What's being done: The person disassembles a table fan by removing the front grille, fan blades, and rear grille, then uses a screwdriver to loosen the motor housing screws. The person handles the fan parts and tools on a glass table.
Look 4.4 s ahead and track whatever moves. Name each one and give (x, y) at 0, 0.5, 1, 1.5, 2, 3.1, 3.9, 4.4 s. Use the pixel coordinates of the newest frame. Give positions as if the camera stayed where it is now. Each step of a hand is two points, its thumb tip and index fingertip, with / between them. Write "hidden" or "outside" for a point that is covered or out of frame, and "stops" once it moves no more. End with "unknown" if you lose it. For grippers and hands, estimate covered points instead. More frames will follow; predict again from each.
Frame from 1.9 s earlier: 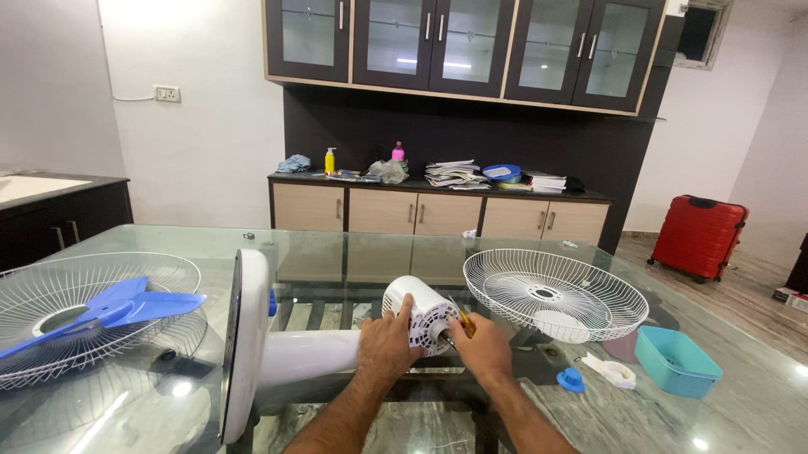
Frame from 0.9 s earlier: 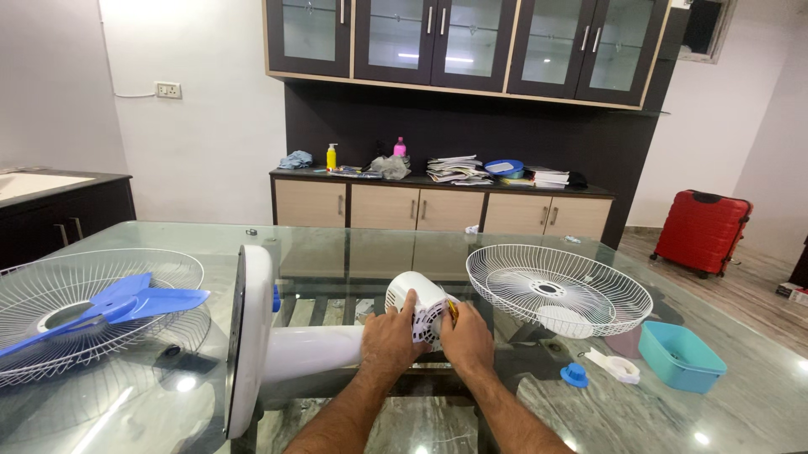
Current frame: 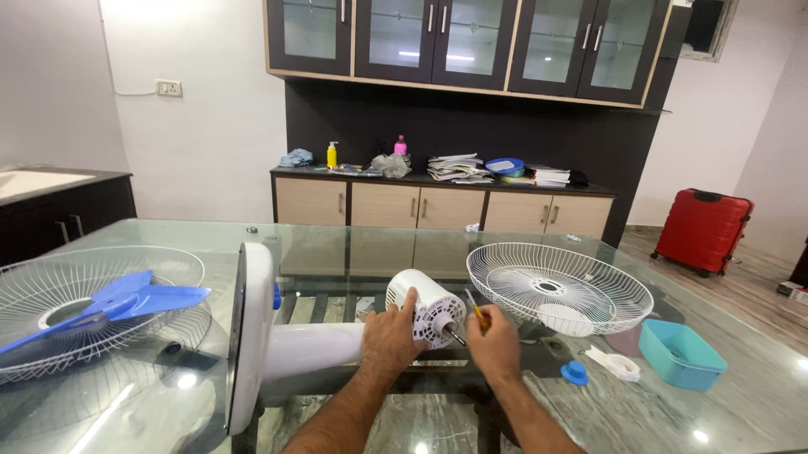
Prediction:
yellow-handled screwdriver: (480, 315) (520, 339) (482, 342) (500, 346) (479, 346) (515, 330) (438, 362) (455, 360)
right hand: (472, 315)/(478, 315) (517, 351)/(528, 338) (480, 349)/(486, 353) (500, 351)/(510, 354) (479, 354)/(478, 339) (509, 337)/(512, 322) (442, 375)/(445, 363) (458, 370)/(465, 377)

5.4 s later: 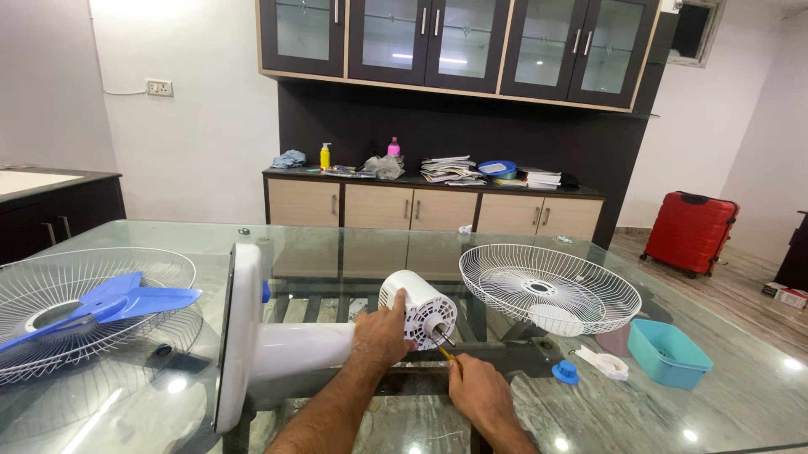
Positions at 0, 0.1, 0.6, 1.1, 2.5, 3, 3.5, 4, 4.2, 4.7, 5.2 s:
right hand: (451, 363)/(457, 370) (451, 361)/(457, 368) (452, 356)/(458, 356) (455, 353)/(459, 357) (448, 355)/(458, 364) (447, 353)/(458, 360) (450, 354)/(459, 353) (453, 352)/(457, 351) stops

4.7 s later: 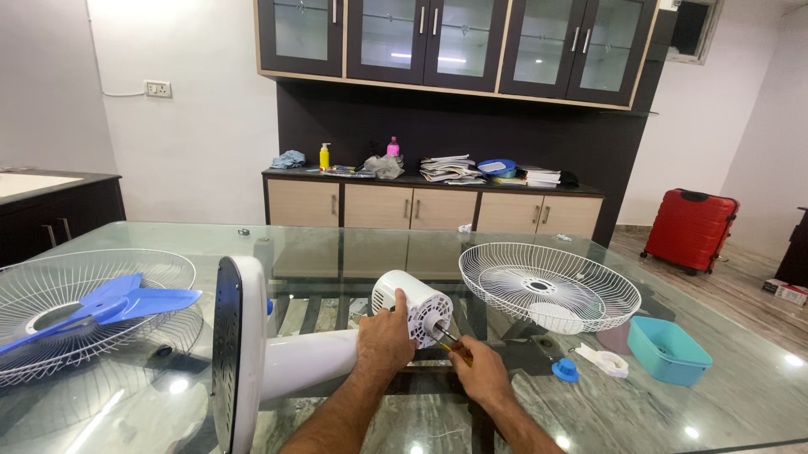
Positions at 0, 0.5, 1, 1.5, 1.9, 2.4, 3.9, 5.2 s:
yellow-handled screwdriver: (458, 352) (453, 348) (455, 347) (450, 346) (452, 345) (451, 349) (419, 367) (420, 367)
right hand: (450, 354)/(454, 350) (450, 353)/(456, 346) (451, 353)/(455, 349) (452, 345)/(454, 347) (451, 351)/(458, 340) (450, 356)/(457, 352) (435, 370)/(428, 333) (438, 374)/(435, 330)

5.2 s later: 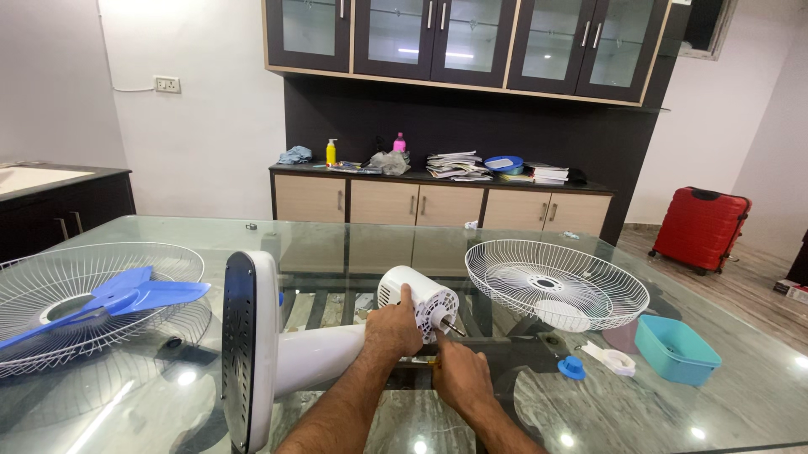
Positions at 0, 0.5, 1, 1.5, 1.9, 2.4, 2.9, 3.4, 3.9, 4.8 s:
yellow-handled screwdriver: (428, 361) (429, 364) (429, 363) (428, 362) (429, 363) (429, 361) (440, 371) (522, 366) (532, 362) (456, 360)
right hand: (447, 367)/(443, 324) (446, 365)/(436, 328) (446, 366)/(435, 334) (445, 362)/(435, 334) (443, 363)/(434, 337) (447, 362)/(438, 333) (458, 375)/(454, 352) (534, 376)/(534, 359) (543, 370)/(546, 362) (455, 368)/(450, 365)

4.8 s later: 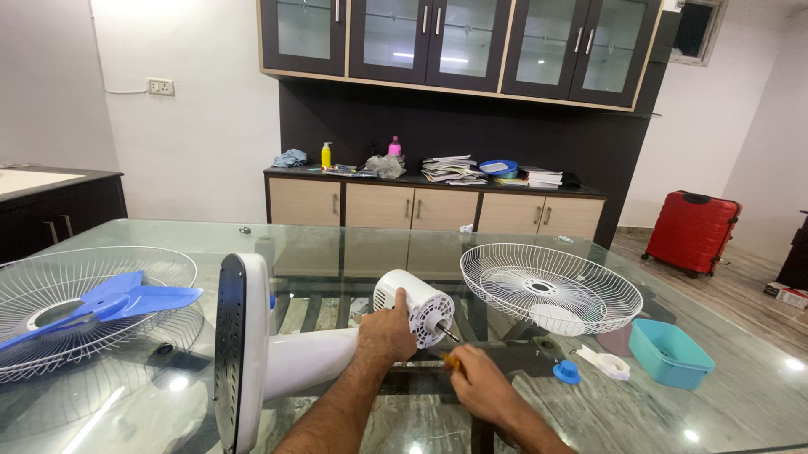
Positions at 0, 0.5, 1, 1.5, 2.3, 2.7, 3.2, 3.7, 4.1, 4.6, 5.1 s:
yellow-handled screwdriver: (451, 362) (443, 345) (446, 348) (447, 347) (447, 348) (444, 344) (446, 344) (440, 342) (450, 340) (441, 338) (440, 336)
right hand: (450, 370)/(445, 367) (443, 351)/(445, 347) (446, 357)/(448, 355) (447, 352)/(449, 347) (448, 358)/(452, 346) (448, 348)/(453, 352) (443, 342)/(451, 355) (448, 347)/(441, 367) (445, 344)/(454, 353) (443, 346)/(450, 356) (440, 346)/(448, 336)

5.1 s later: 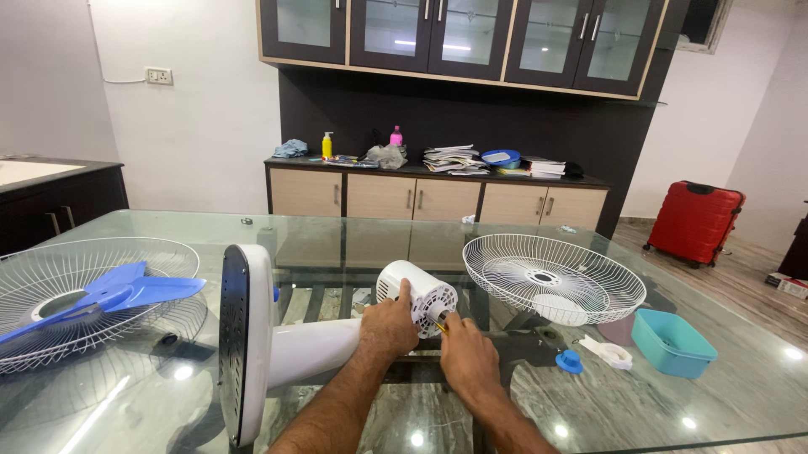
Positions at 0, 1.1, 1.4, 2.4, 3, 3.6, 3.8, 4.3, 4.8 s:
yellow-handled screwdriver: (442, 327) (440, 327) (440, 326) (429, 344) (438, 339) (430, 328) (428, 323) stops
right hand: (443, 337)/(450, 327) (442, 337)/(447, 328) (438, 332)/(448, 323) (427, 349)/(432, 315) (430, 341)/(430, 313) (430, 330)/(432, 320) (429, 320)/(438, 317) (432, 323)/(435, 312) (428, 324)/(434, 310)

